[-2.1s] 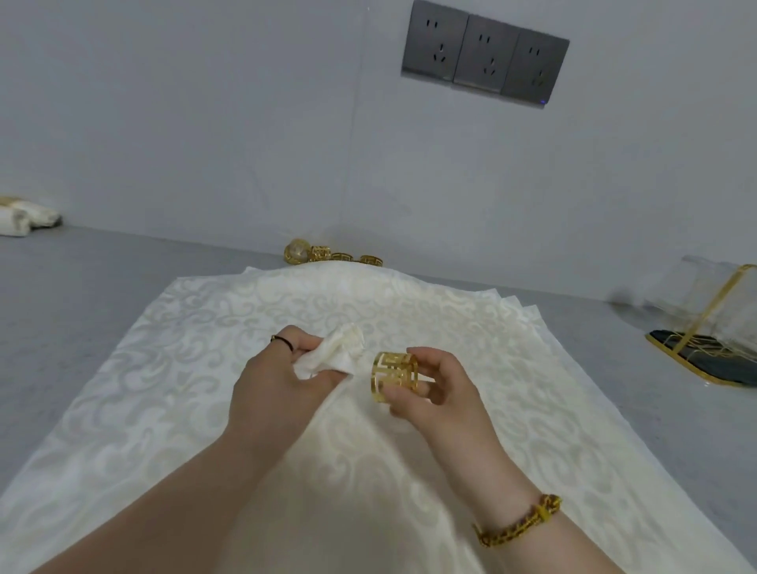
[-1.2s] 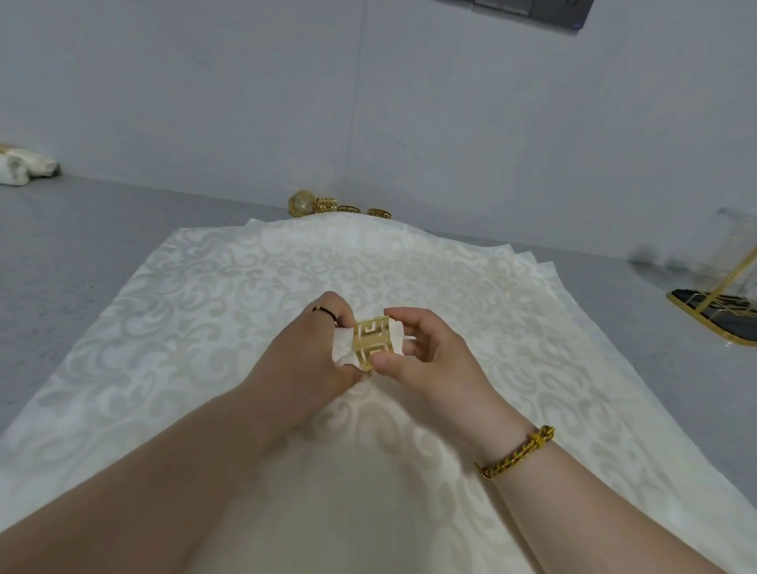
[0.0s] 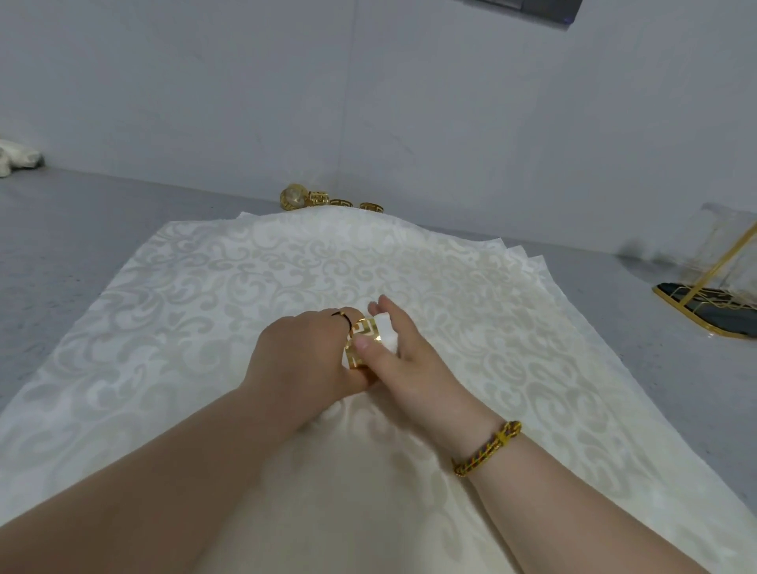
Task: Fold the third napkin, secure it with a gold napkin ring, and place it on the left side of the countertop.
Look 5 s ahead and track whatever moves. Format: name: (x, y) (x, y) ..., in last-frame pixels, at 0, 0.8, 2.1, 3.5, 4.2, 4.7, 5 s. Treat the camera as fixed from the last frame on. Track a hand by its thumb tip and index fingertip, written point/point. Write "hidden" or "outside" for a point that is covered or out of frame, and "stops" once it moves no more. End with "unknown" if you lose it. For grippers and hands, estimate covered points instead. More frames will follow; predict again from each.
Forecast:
rolled white napkin: (355, 343) (372, 345) (364, 351) outside outside outside outside
gold Greek-key napkin ring: (363, 341) (354, 341) (368, 352) outside outside outside outside
left hand: (386, 343)/(370, 314) (383, 345)/(355, 271) (364, 375)/(361, 320) outside outside stops
right hand: (355, 330)/(369, 290) (418, 333)/(426, 337) (353, 360)/(349, 313) outside outside outside outside

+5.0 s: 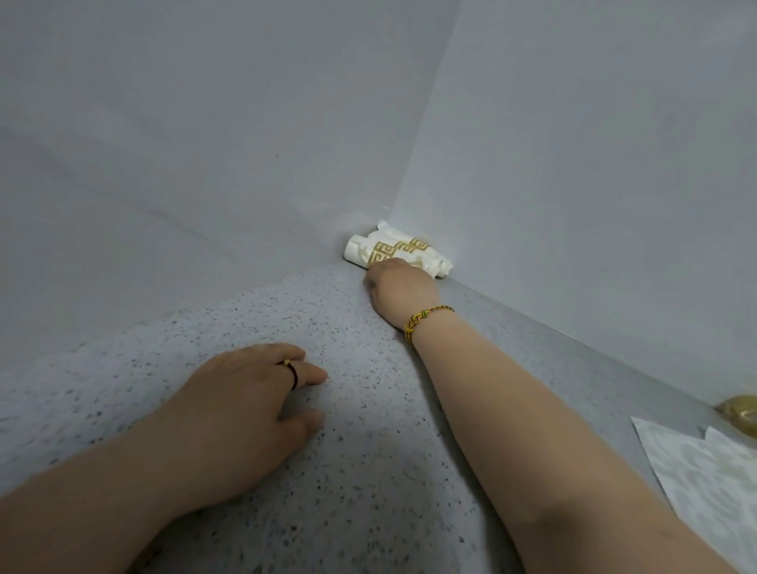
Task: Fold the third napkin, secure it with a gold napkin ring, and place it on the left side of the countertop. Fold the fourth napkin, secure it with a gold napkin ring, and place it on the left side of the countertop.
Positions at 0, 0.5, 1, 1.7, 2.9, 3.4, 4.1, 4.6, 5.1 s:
white damask napkin: (710, 491) (710, 491) (710, 491) (710, 491) hidden hidden hidden outside outside
right hand: (378, 279)/(373, 277) (391, 289)/(392, 289) outside unknown

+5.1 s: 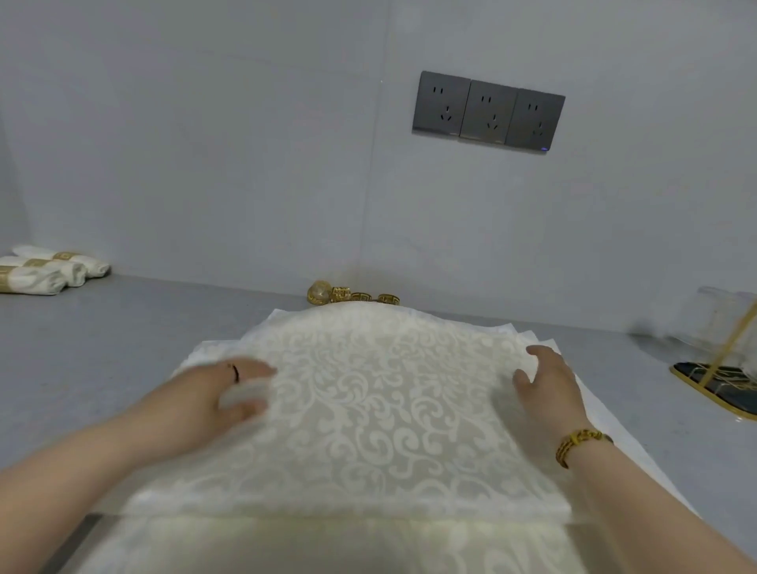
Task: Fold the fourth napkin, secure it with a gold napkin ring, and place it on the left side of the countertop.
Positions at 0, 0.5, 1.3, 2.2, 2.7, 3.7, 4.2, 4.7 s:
white damask napkin: (373, 420) (370, 431) (335, 459) (329, 449) (346, 464) (374, 538) (348, 467) (343, 469)
left hand: (291, 411)/(299, 366) (275, 545)/outside outside/(292, 437) (279, 514)/(298, 457) outside/(295, 437) (187, 504)/(136, 524) (196, 407)/(192, 417) (319, 542)/(354, 428)
right hand: (514, 367)/(521, 344) (452, 530)/(433, 551) (379, 397)/(376, 396) (377, 366)/(374, 355) (325, 558)/(339, 459) (602, 505)/(601, 524) (519, 425)/(505, 426) (508, 415)/(502, 422)

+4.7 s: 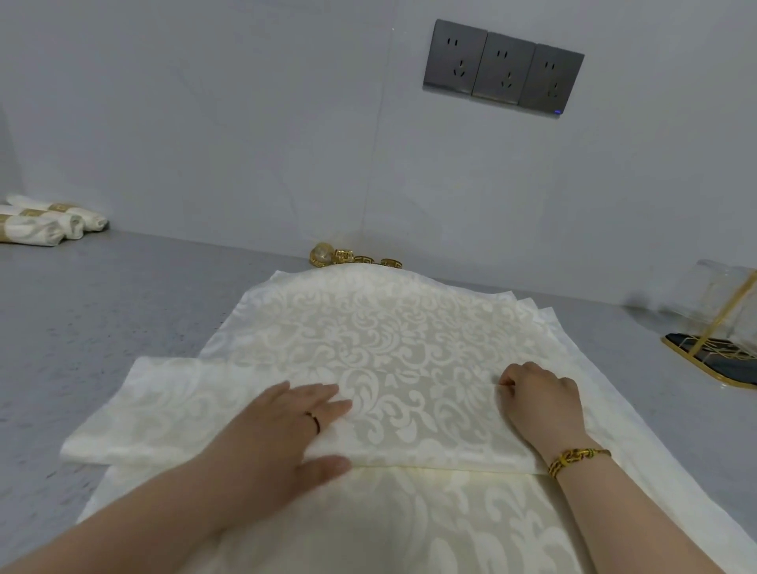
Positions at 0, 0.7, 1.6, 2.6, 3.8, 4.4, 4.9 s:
white damask napkin: (349, 414) (362, 424) (368, 420) (458, 432) (471, 479) (470, 475) (469, 495)
left hand: (336, 464)/(361, 376) (325, 448)/(350, 384) (346, 397)/(317, 366) (398, 437)/(413, 442) (371, 519)/outside outside outside/(394, 573)
right hand: (508, 372)/(500, 379) (407, 440)/(415, 385) (569, 376)/(552, 386) outside/(455, 489) outside outside outside/(481, 569)

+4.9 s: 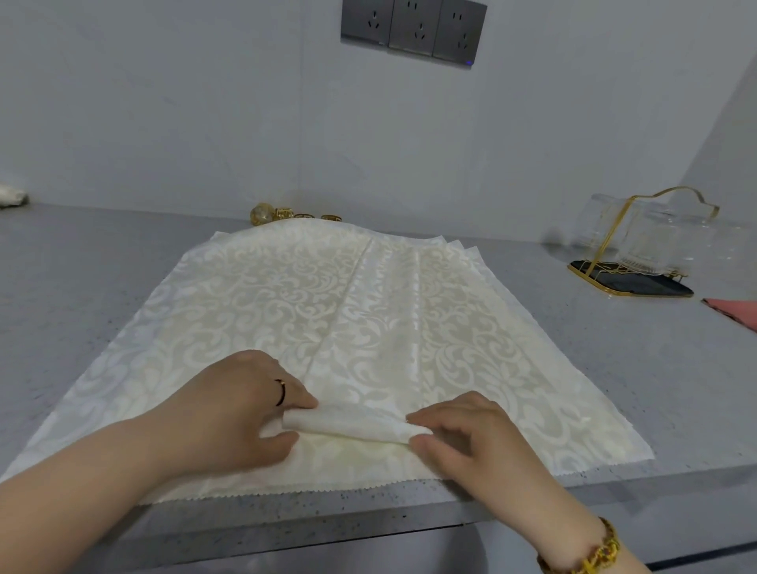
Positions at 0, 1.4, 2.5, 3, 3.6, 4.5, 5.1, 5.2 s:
white damask napkin: (369, 361) (382, 348) (386, 350) (380, 343) (389, 332) (375, 364) stops
left hand: (298, 437)/(321, 430) (351, 380)/(355, 380) (350, 385)/(357, 396) (345, 347)/(324, 352) (357, 343)/(356, 348) (317, 330)/(327, 312) (329, 392)/(353, 376) (315, 417)/(354, 378)
right hand: (400, 444)/(387, 419) (422, 397)/(416, 401) (427, 423)/(415, 388) (412, 356)/(441, 376) (426, 368)/(415, 352) (425, 387)/(424, 390) (404, 381)/(429, 389) (404, 377)/(427, 386)

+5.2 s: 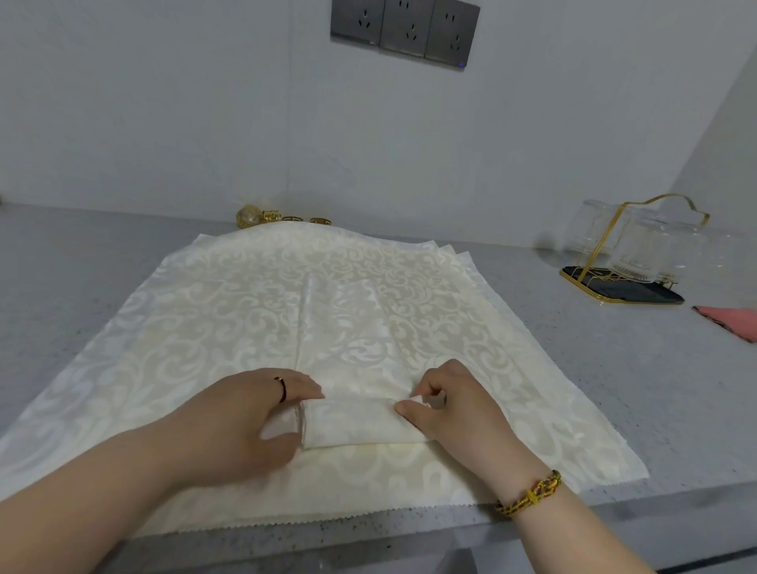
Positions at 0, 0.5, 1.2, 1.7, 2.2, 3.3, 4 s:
white damask napkin: (355, 385) (360, 390) (347, 367) (346, 363) (347, 364) (340, 340) (331, 314)
left hand: (292, 443)/(337, 397) (336, 405)/(312, 439) (321, 365)/(290, 377) (304, 292)/(297, 282) (286, 292)/(296, 301) (312, 333)/(306, 305) (305, 318)/(298, 271)
right hand: (391, 393)/(415, 403) (397, 437)/(384, 400) (381, 360)/(400, 346) (377, 369)/(374, 375) (380, 387)/(378, 364) (381, 362)/(366, 336) (366, 296)/(363, 299)

